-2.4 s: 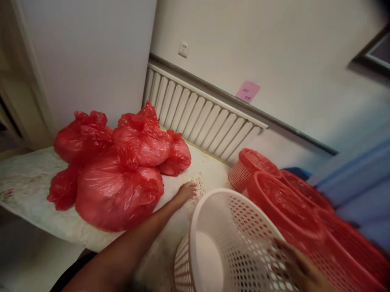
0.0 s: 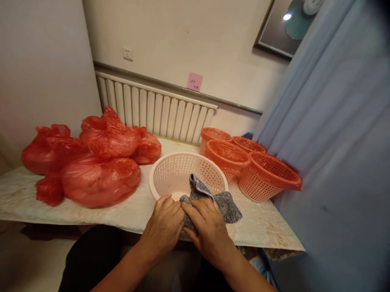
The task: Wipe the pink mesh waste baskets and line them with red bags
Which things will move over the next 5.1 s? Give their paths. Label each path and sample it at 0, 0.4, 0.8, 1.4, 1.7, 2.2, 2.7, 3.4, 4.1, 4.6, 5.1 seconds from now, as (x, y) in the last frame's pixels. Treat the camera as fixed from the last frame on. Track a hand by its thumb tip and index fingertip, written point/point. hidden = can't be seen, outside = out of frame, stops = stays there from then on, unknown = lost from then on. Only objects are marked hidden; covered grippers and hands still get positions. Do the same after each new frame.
pale pink mesh waste basket: (188, 185) (187, 187) (185, 189) (184, 191) (183, 191) (183, 191) (183, 191) (181, 191) (179, 187) (184, 187) (185, 186)
grey speckled cloth: (210, 201) (212, 198) (216, 193) (214, 193) (214, 192) (214, 192) (214, 192) (213, 205) stops
left hand: (182, 215)/(185, 219) (185, 212)/(183, 218) (171, 207)/(171, 208) (174, 207)/(172, 208) (173, 205)/(174, 209) (173, 207)/(176, 211) (171, 206)/(173, 209) stops
right hand: (185, 226)/(181, 203) (193, 221)/(190, 204) (203, 213)/(201, 200) (200, 212)/(198, 201) (200, 212)/(199, 201) (200, 212)/(198, 202) (201, 212)/(199, 201) (203, 216)/(196, 202) (215, 156)/(213, 153) (205, 164)/(209, 165) (206, 168)/(208, 165)

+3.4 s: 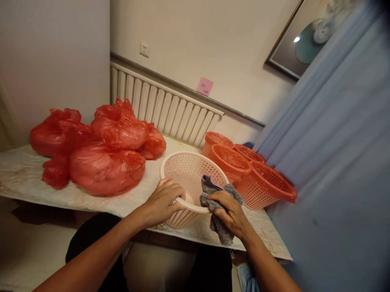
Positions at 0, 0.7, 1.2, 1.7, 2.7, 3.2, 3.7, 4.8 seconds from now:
right hand: (214, 213)/(206, 200) (223, 160)/(221, 157) (210, 166)/(213, 168) (210, 170)/(212, 168) (206, 168)/(208, 165) (207, 168)/(208, 166) (204, 163)/(208, 166) (202, 164)/(208, 166)

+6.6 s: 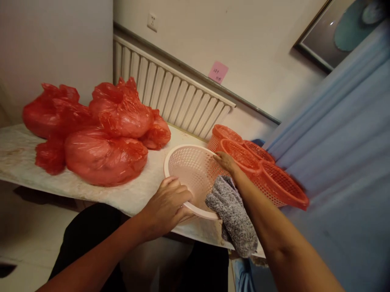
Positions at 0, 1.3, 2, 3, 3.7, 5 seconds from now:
pale pink mesh waste basket: (194, 183) (205, 191) (203, 189) (200, 184) (200, 183) (196, 176)
grey speckled cloth: (232, 213) (220, 210) (208, 207) (211, 201) (209, 197) (213, 191)
left hand: (188, 206)/(190, 208) (192, 206)/(185, 206) (194, 199)/(181, 200) (187, 182)/(180, 190) (190, 183)/(184, 192) (192, 181)/(188, 188)
right hand: (214, 155)/(215, 155) (211, 225)/(207, 206) (191, 216)/(195, 198) (202, 213)/(200, 197) (196, 209)/(197, 194) (202, 199)/(203, 187)

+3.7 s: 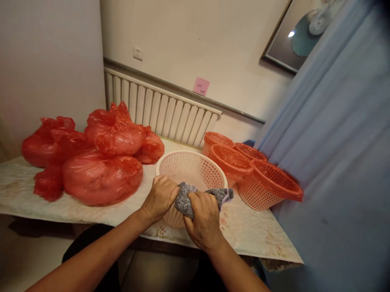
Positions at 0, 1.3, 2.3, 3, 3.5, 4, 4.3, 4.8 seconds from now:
pale pink mesh waste basket: (190, 187) (186, 181) (184, 180) (182, 180) (181, 181) (208, 200) (210, 209) (200, 191)
grey speckled cloth: (199, 199) (202, 192) (197, 188) (198, 189) (223, 180) (248, 172) (221, 184) (195, 187)
left hand: (179, 188)/(176, 198) (182, 186)/(180, 194) (176, 182)/(172, 191) (186, 199)/(177, 197) (173, 179)/(169, 185) (178, 186)/(176, 193) (192, 211)/(193, 205) (189, 207)/(194, 202)
right hand: (188, 212)/(187, 197) (194, 202)/(194, 191) (188, 202)/(189, 189) (191, 201)/(191, 188) unknown

